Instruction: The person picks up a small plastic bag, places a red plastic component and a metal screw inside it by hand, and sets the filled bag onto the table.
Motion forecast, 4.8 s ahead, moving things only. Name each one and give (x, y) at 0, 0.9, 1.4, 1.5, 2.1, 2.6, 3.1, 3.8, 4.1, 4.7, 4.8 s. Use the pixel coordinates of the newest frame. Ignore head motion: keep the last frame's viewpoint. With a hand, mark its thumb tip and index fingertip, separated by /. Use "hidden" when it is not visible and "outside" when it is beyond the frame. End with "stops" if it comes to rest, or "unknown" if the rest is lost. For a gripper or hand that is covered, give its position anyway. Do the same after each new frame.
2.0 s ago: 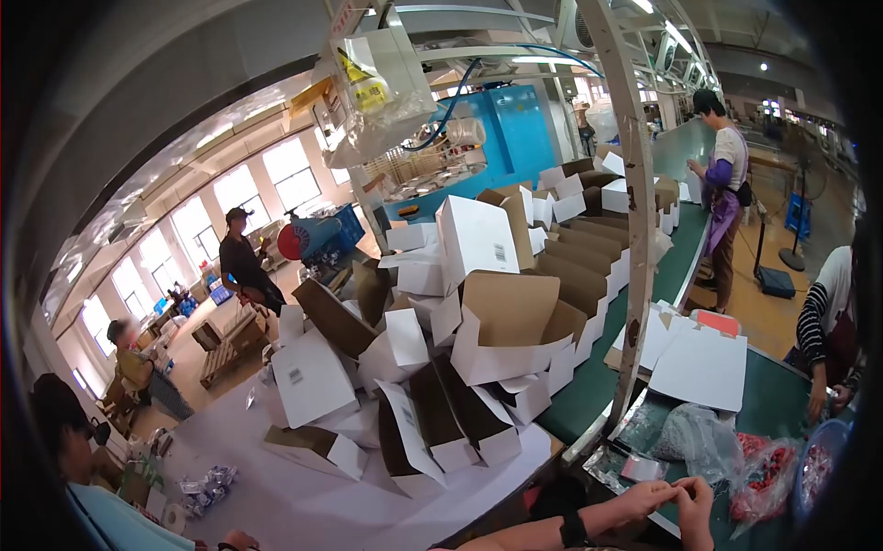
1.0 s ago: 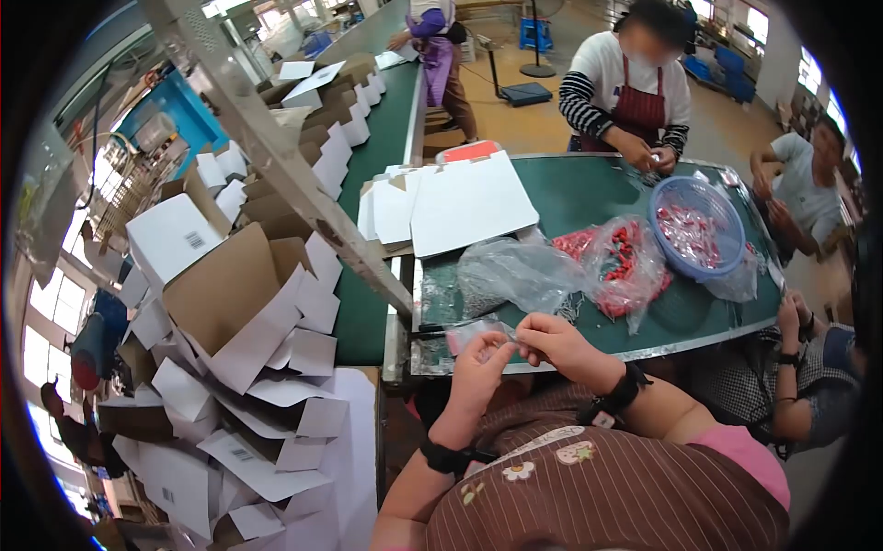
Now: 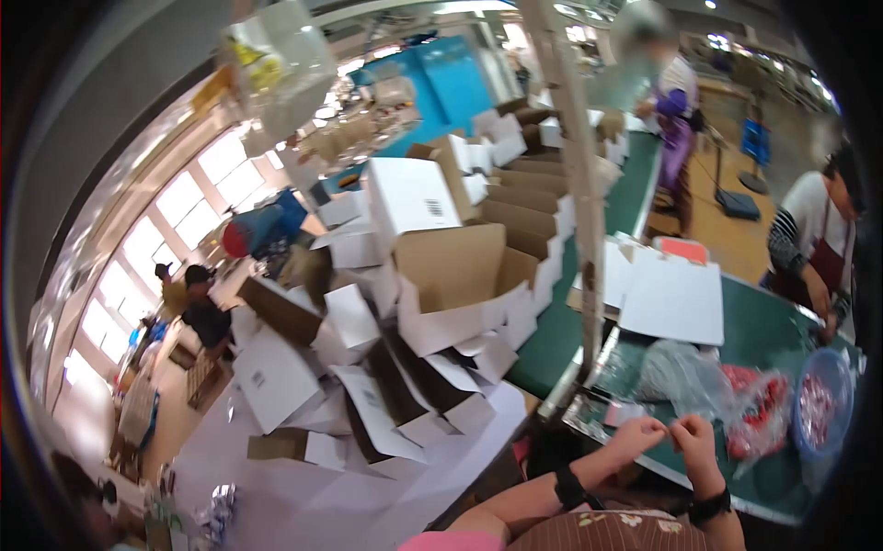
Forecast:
small clear plastic bag: (668, 431) (664, 431) (667, 434) (668, 434) (682, 429) (675, 434) (674, 442) (655, 451) stops
left hand: (663, 432)/(663, 432) (662, 429)/(657, 428) (663, 439)/(657, 437) (663, 438)/(658, 437) (672, 440)/(668, 436) (670, 427)/(666, 429) (669, 438)/(667, 439) (655, 443)/(653, 444) stops
right hand: (674, 428)/(674, 430) (669, 439)/(673, 438) (672, 435)/(672, 438) (672, 436)/(673, 438) (687, 428)/(690, 433) (673, 442)/(676, 444) (686, 443)/(685, 441) (706, 449)/(709, 443) (700, 437)/(710, 428) (714, 427)/(711, 426) (713, 428)/(711, 426)

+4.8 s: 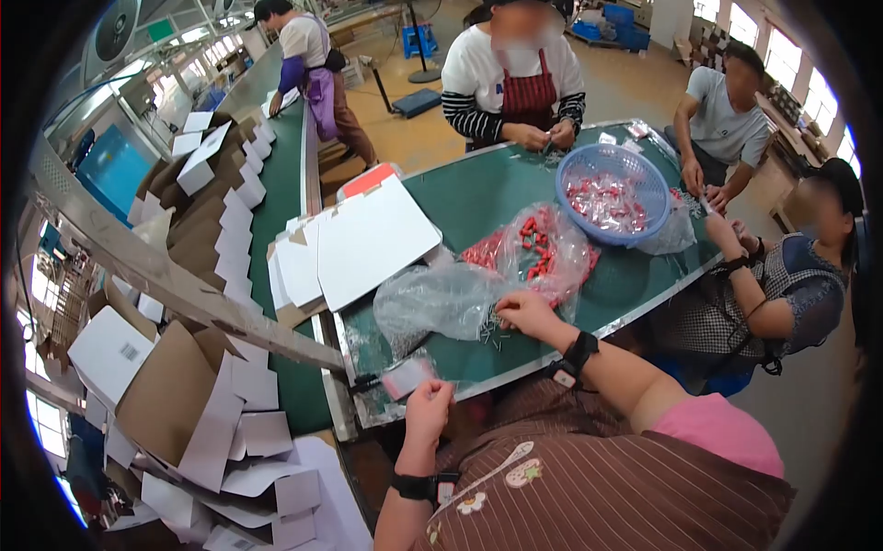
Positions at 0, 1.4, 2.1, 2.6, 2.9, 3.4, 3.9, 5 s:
small clear plastic bag: (454, 390) (455, 379) (469, 362) (463, 362) (463, 362) (460, 370) stops
small metal screws: (494, 315) (492, 325) (465, 357) hidden hidden hidden hidden hidden
left hand: (450, 385)/(448, 389) (449, 374)/(442, 379) (475, 358)/(467, 360) (454, 362)/(452, 363) (450, 361)/(447, 365) (452, 369)/(449, 371) stops
right hand: (501, 314)/(498, 314) (503, 320)/(497, 320) (480, 357)/(478, 356) (507, 303)/(499, 302) (528, 263)/(527, 257) (520, 272)/(519, 266) (538, 267)/(533, 257) (521, 267)/(516, 257)

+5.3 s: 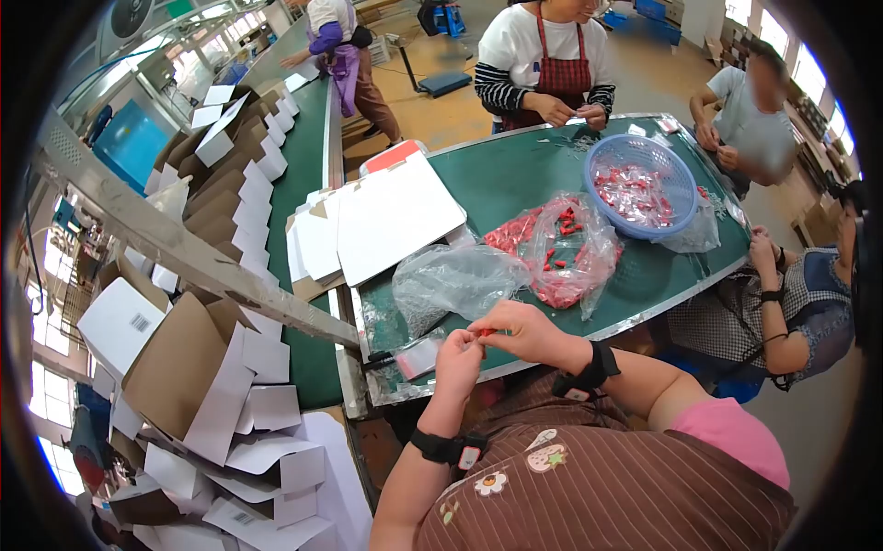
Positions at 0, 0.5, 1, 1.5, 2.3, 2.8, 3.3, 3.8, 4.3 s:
small clear plastic bag: (481, 340) (486, 343) (472, 342) (485, 340) (485, 344) (485, 339) (486, 337) (489, 328) (540, 256)
right hand: (485, 341)/(477, 331) (492, 335)/(482, 322) (481, 344)/(464, 330) (496, 337)/(495, 331) (503, 328)/(497, 317) (508, 332)/(500, 317) (506, 324)/(500, 311) (498, 328)/(490, 313) (558, 240)/(557, 238)

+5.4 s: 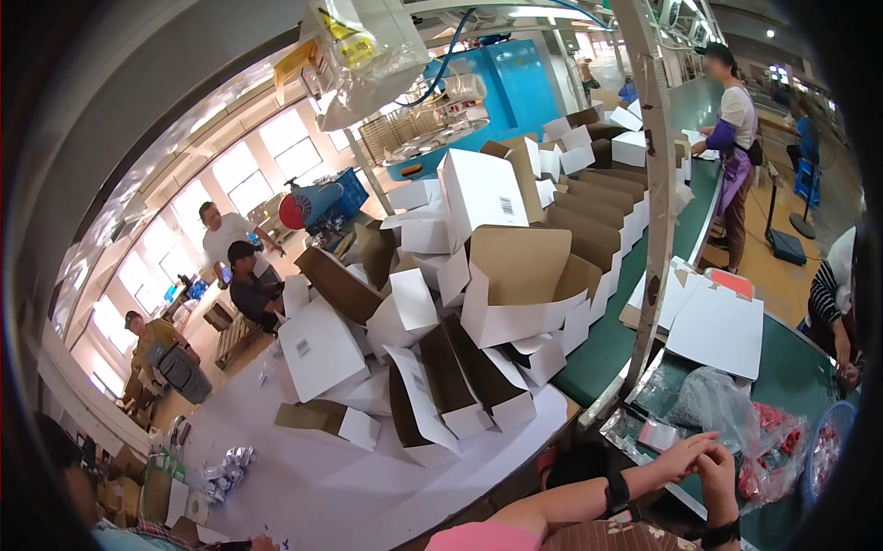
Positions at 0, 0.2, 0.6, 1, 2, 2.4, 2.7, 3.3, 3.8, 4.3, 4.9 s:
left hand: (706, 440)/(715, 434) (712, 445)/(719, 440) (709, 450)/(702, 460) (707, 448)/(697, 460) (698, 447)/(694, 451) (702, 436)/(692, 448) (700, 444)/(695, 448) (699, 446)/(701, 451) (700, 453)/(698, 458) (694, 450)/(696, 455) (697, 450)/(694, 451)
right hand: (700, 454)/(697, 453) (709, 452)/(707, 456) (715, 452)/(717, 454) (709, 456)/(709, 453) (707, 447)/(703, 463) (718, 444)/(707, 454) (725, 439)/(714, 447) (725, 441)/(714, 448) (724, 442)/(712, 449) (723, 446)/(712, 453) (705, 460)/(713, 451)

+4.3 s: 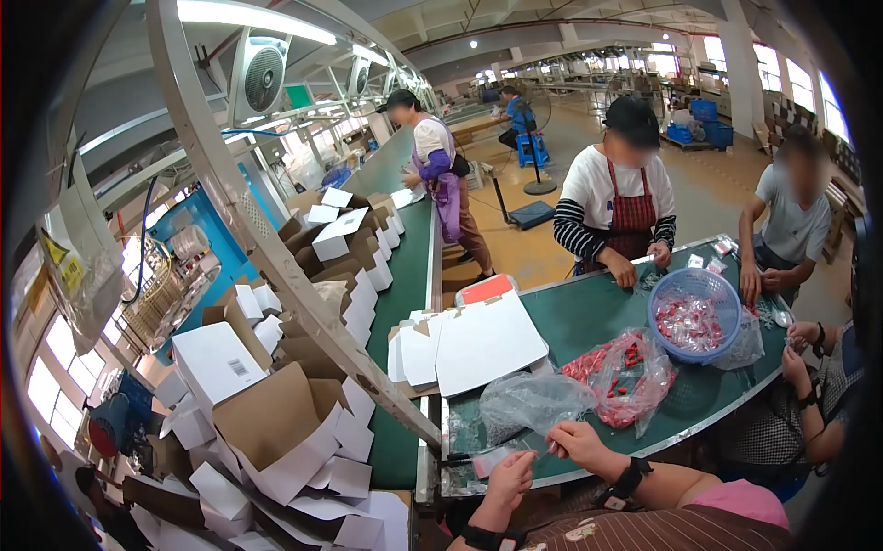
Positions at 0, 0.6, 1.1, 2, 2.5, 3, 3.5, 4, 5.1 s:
small clear plastic bag: (538, 446) (534, 452) (530, 452) (547, 461) (546, 462) (546, 463) (557, 451) (549, 454) (535, 470)
left hand: (530, 453)/(537, 454) (534, 450)/(534, 451) (535, 451)/(533, 453) (549, 464)/(544, 464) (545, 467)/(541, 466) (548, 466)/(543, 464) (549, 461)/(545, 461) (541, 455)/(538, 457) (528, 471)/(529, 474)
right hand: (553, 431)/(548, 443) (542, 457)/(544, 444) (539, 460)/(540, 451) (553, 460)/(554, 456) (554, 461)/(555, 458) (552, 462)/(553, 460) (560, 453)/(564, 452) (550, 464)/(548, 461) (591, 449)/(593, 430)

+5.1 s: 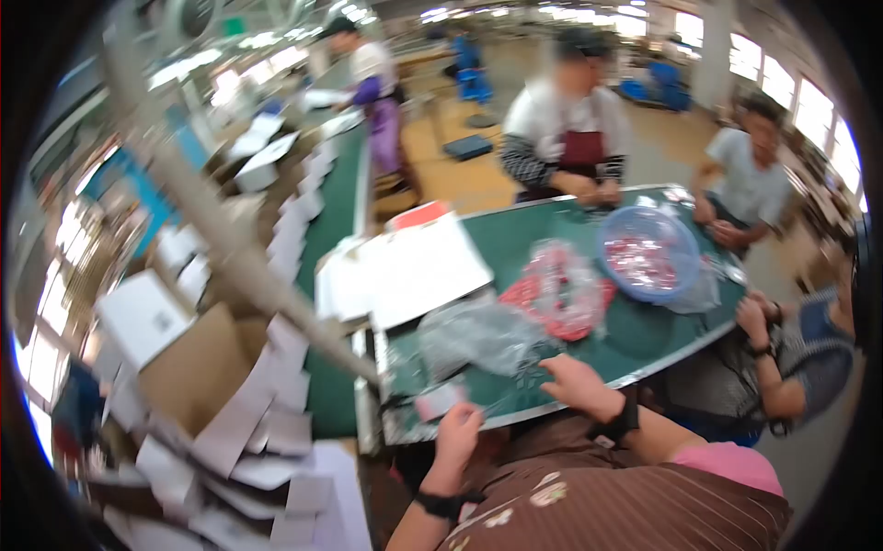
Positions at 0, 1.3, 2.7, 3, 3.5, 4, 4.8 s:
small clear plastic bag: (486, 410) (488, 419) hidden hidden hidden (495, 415) (497, 396)
small metal screws: hidden hidden hidden hidden hidden (542, 350) (509, 385)
left hand: (478, 411)/(480, 414) (484, 414)/(482, 418) (477, 409)/(475, 411) (477, 409)/(475, 411) (485, 413)/(481, 418) (489, 412)/(487, 415) (493, 395)/(483, 397)
right hand: (545, 387)/(546, 366) (532, 354)/(532, 352) (536, 351)/(531, 346) (540, 349)/(537, 347) (541, 349)/(538, 347) (550, 348)/(545, 348) (523, 382)/(517, 378)

